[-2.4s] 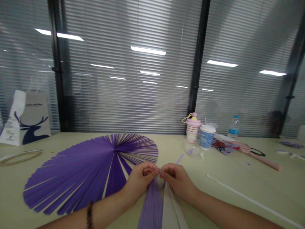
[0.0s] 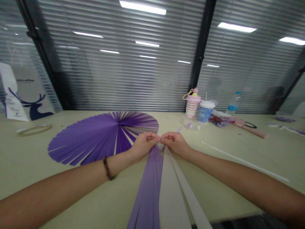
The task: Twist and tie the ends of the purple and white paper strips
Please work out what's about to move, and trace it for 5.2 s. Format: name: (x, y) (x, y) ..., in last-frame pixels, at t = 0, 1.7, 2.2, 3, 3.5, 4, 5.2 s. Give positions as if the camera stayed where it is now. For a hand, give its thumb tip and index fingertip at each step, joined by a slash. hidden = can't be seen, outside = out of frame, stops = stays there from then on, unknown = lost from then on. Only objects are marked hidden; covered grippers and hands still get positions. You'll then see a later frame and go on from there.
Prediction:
light purple paper strip: (161, 139) (169, 140) (170, 139) (163, 142) (168, 147) (182, 147) (194, 173)
short purple paper scrap: hidden (169, 121) (199, 117) hidden hidden hidden hidden
left hand: (160, 139)/(161, 140) (162, 142)/(162, 139) (165, 149)/(162, 143) (159, 141)/(161, 144) (161, 140)/(160, 138) stops
right hand: (162, 140)/(161, 140) (176, 125)/(177, 127) (202, 110)/(205, 109) (166, 146)/(160, 142) (160, 148)/(162, 152) (216, 170)/(184, 185) (163, 143)/(163, 143)

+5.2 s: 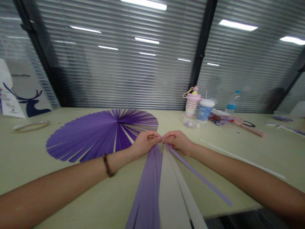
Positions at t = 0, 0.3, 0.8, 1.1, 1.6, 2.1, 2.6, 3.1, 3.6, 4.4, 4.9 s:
light purple paper strip: (193, 170) (192, 170) (193, 164) (193, 161) stops

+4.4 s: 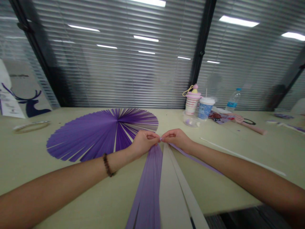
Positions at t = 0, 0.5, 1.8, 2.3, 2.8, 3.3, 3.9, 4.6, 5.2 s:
light purple paper strip: (193, 159) (193, 159) (192, 156) (191, 153) (189, 157) (185, 173) (185, 170) (185, 168) (189, 166)

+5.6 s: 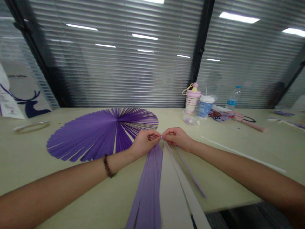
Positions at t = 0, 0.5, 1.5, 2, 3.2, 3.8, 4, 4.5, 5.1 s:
light purple paper strip: (186, 165) (184, 165) (184, 166) (188, 158) (188, 152) (186, 152) stops

